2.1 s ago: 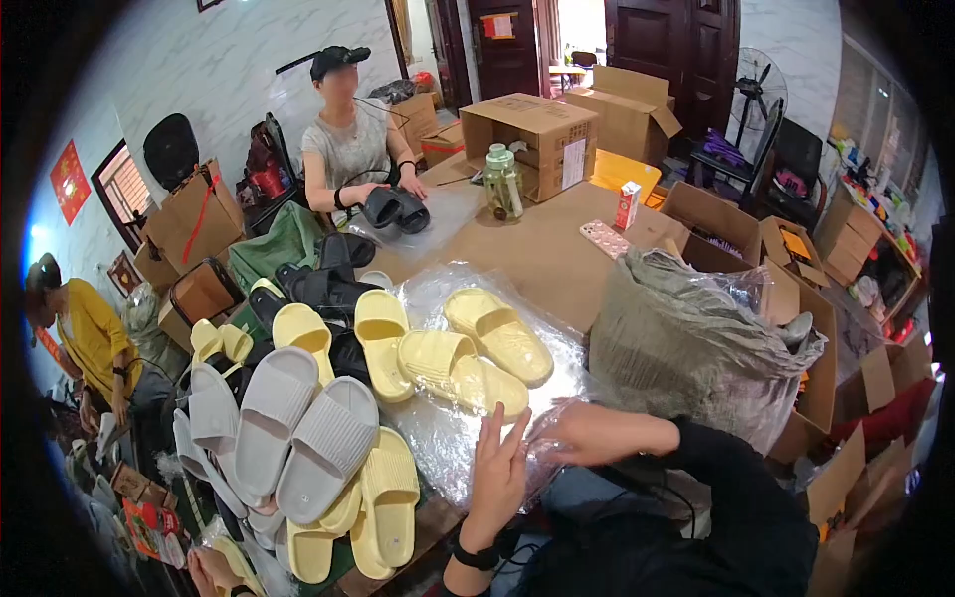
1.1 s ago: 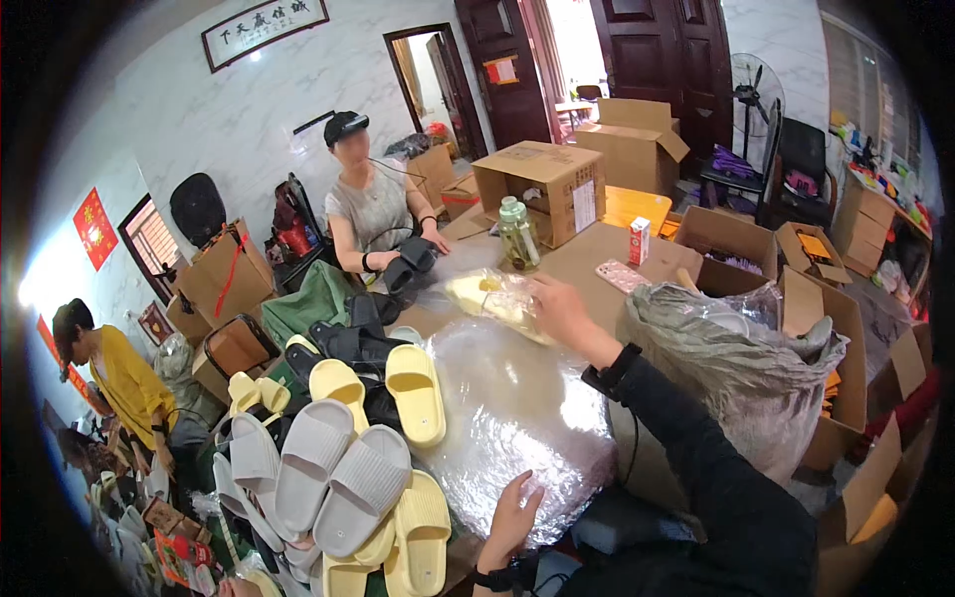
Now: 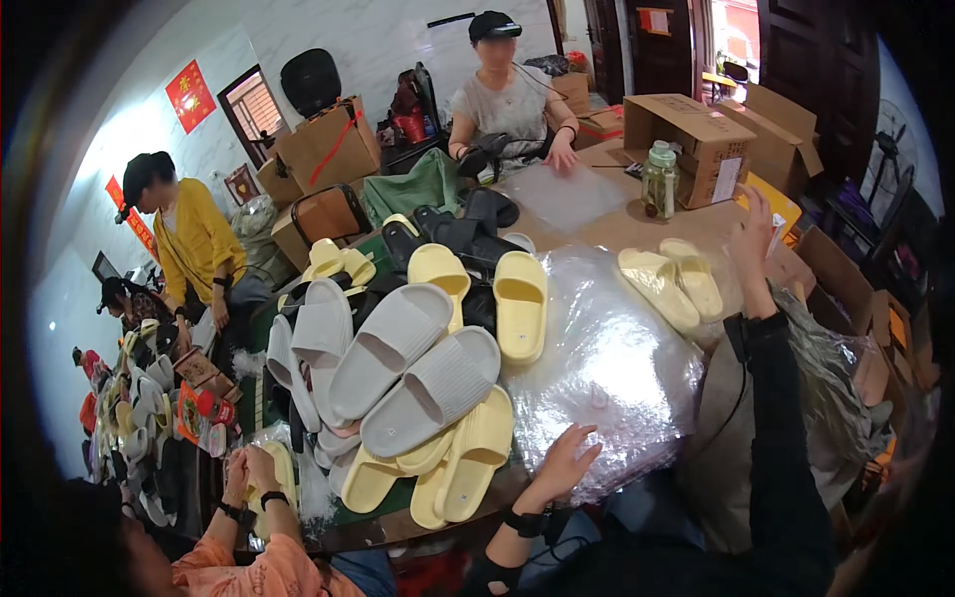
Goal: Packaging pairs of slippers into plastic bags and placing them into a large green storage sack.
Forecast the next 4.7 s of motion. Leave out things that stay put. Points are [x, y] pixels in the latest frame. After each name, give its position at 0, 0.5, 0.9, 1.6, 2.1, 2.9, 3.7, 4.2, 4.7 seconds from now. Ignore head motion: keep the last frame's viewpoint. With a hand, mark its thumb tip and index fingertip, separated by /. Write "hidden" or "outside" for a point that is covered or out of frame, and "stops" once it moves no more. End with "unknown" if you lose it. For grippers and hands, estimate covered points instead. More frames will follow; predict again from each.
pair of yellow slippers: [483, 296] [488, 295] [532, 238] [576, 325] [584, 338] [580, 341] [636, 450] [664, 497] [676, 452]
left hand: [598, 447]/[594, 428] [595, 450]/[592, 423] [596, 444]/[592, 416] [600, 447]/[596, 422] [589, 450]/[584, 421] [588, 449]/[584, 421] [577, 428]/[567, 405] [574, 414]/[575, 399] [590, 424]/[594, 405]
right hand: [736, 217]/[740, 191] [519, 320]/[526, 325] [578, 248]/[592, 237] [658, 311]/[666, 286] [638, 328]/[638, 315] [562, 349]/[566, 333] [669, 478]/[639, 441] [687, 509]/[655, 494] [670, 477]/[680, 467]

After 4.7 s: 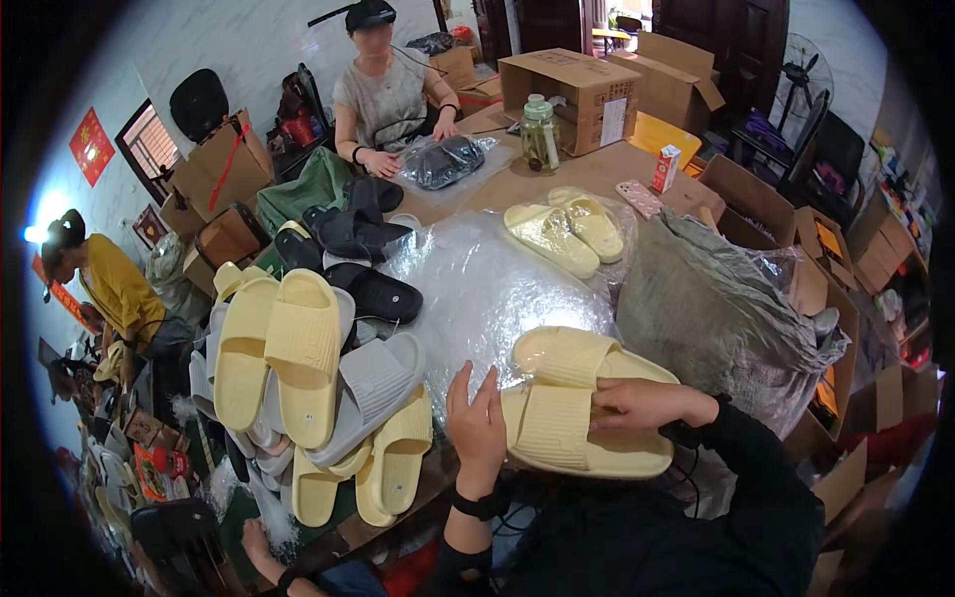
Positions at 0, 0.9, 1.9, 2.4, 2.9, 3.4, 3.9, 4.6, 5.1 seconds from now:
pair of yellow slippers: [582, 403] [518, 345] [493, 322] [487, 326] [486, 315] [482, 300] [486, 309] [536, 199] [522, 210]
clear plastic bag: [500, 313] [489, 315] [494, 341] [492, 346] [490, 340] [487, 325] [493, 337] [546, 207] [524, 217]
left hand: [495, 392]/[494, 371] [512, 401]/[453, 377] [487, 415]/[470, 396] [492, 422]/[489, 410] [489, 432]/[488, 418] [494, 427]/[492, 412] [541, 425]/[533, 388] [430, 441]/[424, 418] [246, 416]/[224, 423]
right hand: [595, 428]/[605, 415] [533, 384]/[532, 369] [477, 340]/[477, 315] [500, 410]/[483, 361] [538, 395]/[518, 343] [513, 417]/[490, 378] [540, 340]/[528, 328] [589, 178]/[587, 165] [423, 381]/[423, 372]

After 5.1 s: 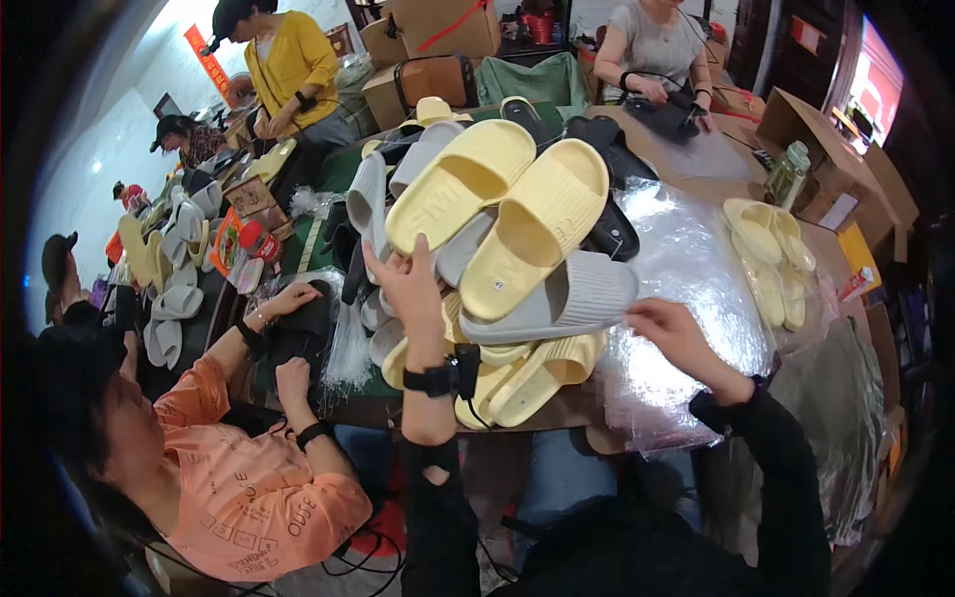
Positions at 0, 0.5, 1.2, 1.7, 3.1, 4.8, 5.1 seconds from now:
pair of yellow slippers: [500, 209] [518, 224] [593, 195] [706, 313] [676, 309] [702, 317] [700, 313]
pair of light gray slippers: [564, 296] [564, 296] [564, 296] [564, 296] [545, 266] [578, 169] [576, 162]
left hand: [415, 245]/[377, 239] [470, 287]/[465, 273] [575, 338]/[564, 318] [683, 382]/[676, 364] [558, 330]/[544, 293] [557, 199]/[542, 170] [624, 242]/[616, 221]
right hand: [630, 322]/[627, 312] [535, 288]/[523, 303] [654, 294]/[645, 257] [767, 339]/[778, 309] [662, 324]/[668, 302] [686, 335]/[694, 320] [690, 322]/[692, 310]

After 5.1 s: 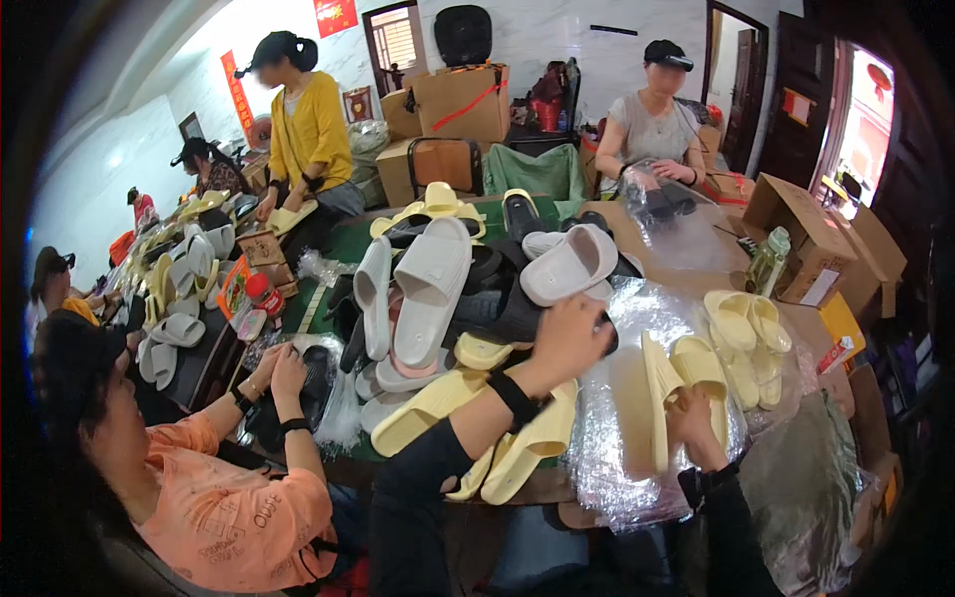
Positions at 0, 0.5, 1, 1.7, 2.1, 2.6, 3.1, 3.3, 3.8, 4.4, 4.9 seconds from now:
pair of yellow slippers: [680, 400] [701, 379] [735, 417] [650, 500] [669, 523] [692, 487] [692, 457] [683, 431] [651, 428] [657, 400] [650, 402]
clear plastic bag: hidden [652, 388] [652, 388] [652, 388] [652, 388] [646, 390] [653, 421] [654, 410] [631, 421] [654, 417] [643, 417]
left hand: [607, 336]/[602, 317] [625, 497]/[629, 478] [625, 496]/[632, 473] [630, 476]/[636, 451] [633, 479]/[642, 445] [627, 471]/[641, 444] [646, 502]/[681, 486] [645, 511]/[677, 495] [606, 469]/[600, 443] [623, 495]/[629, 469] [627, 492]/[628, 479]
right hand: [669, 409]/[672, 397] [700, 408]/[707, 389] [722, 453]/[747, 413] [692, 541]/[680, 502] [701, 549]/[691, 516] [704, 520]/[709, 486] [681, 500]/[700, 460] [675, 477]/[700, 435] [641, 444]/[666, 411] [658, 479]/[651, 444] [645, 509]/[655, 451]

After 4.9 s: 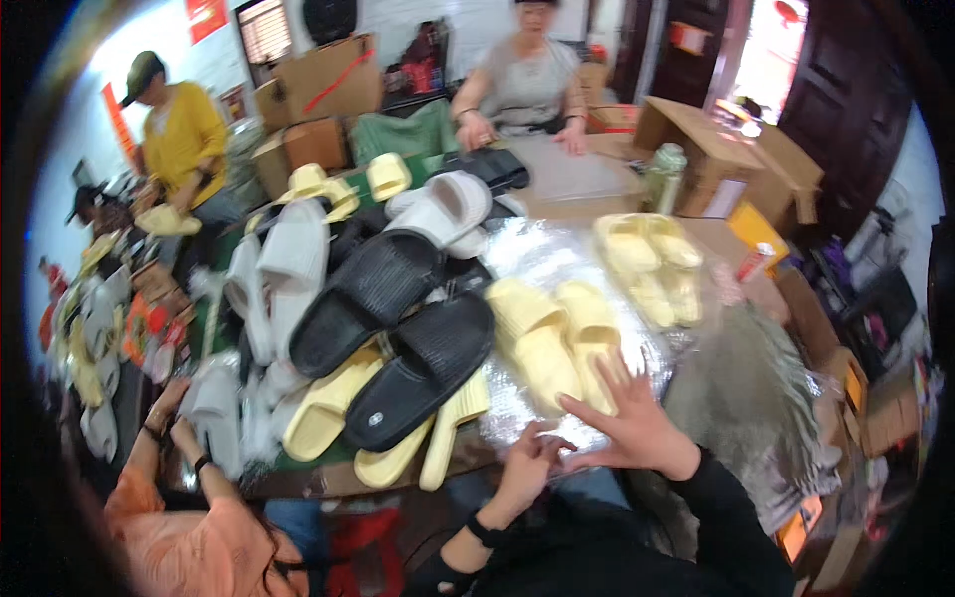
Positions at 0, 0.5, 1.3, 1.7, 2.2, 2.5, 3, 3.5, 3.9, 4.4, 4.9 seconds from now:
pair of yellow slippers: [557, 343] [626, 261] [659, 256] stops
clear plastic bag: [560, 358] [621, 276] [657, 263] [666, 263] stops
red plastic stool: hidden hidden hidden hidden hidden hidden outside outside outside outside [523, 588]
left hand: [558, 441]/[557, 427] [575, 446]/[568, 412] [545, 426]/[545, 402] [558, 438]/[554, 408] [561, 462]/[560, 431] [573, 488]/[566, 470] [507, 478]/[526, 455] [508, 471]/[525, 453] [584, 461]/[603, 434] [562, 479]/[587, 457] [561, 460]/[581, 444]
right hand: [573, 462]/[566, 399] [706, 330]/[707, 287] [645, 315]/[648, 305] [607, 374]/[626, 341] [579, 405]/[580, 369] [577, 399]/[576, 363] [752, 418]/[792, 388] [758, 445]/[764, 440] [809, 529]/[815, 529] [547, 570]/[562, 576] [469, 556]/[480, 546]

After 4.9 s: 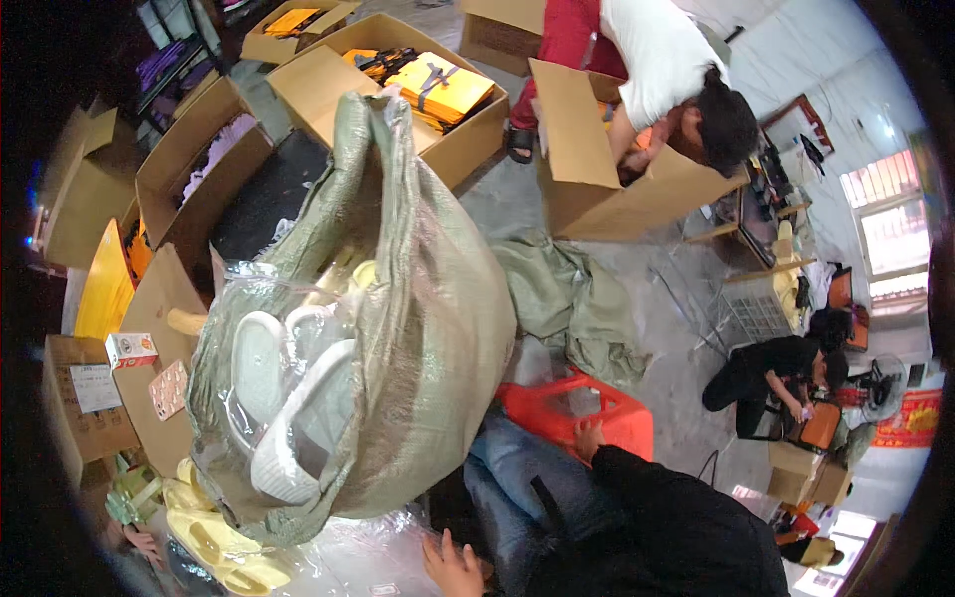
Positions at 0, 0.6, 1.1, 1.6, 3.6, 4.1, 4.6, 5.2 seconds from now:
red plastic stool: [585, 418] [624, 391] [605, 326] [605, 326] hidden hidden hidden hidden
empty crumpled green woven sack: [570, 301] [570, 301] [604, 253] [583, 276] outside [186, 179] [195, 192] [128, 215]
left hand: [468, 550]/[443, 534] [489, 517]/[474, 496] [513, 472]/[509, 462] [541, 471]/[538, 459] outside outside outside outside
right hand: [566, 450]/[553, 441] [597, 423]/[588, 410] [611, 277]/[610, 281] [591, 312]/[597, 306] [256, 36]/[249, 20] [267, 168]/[261, 151] [273, 194]/[279, 184] [161, 424]/[157, 408]

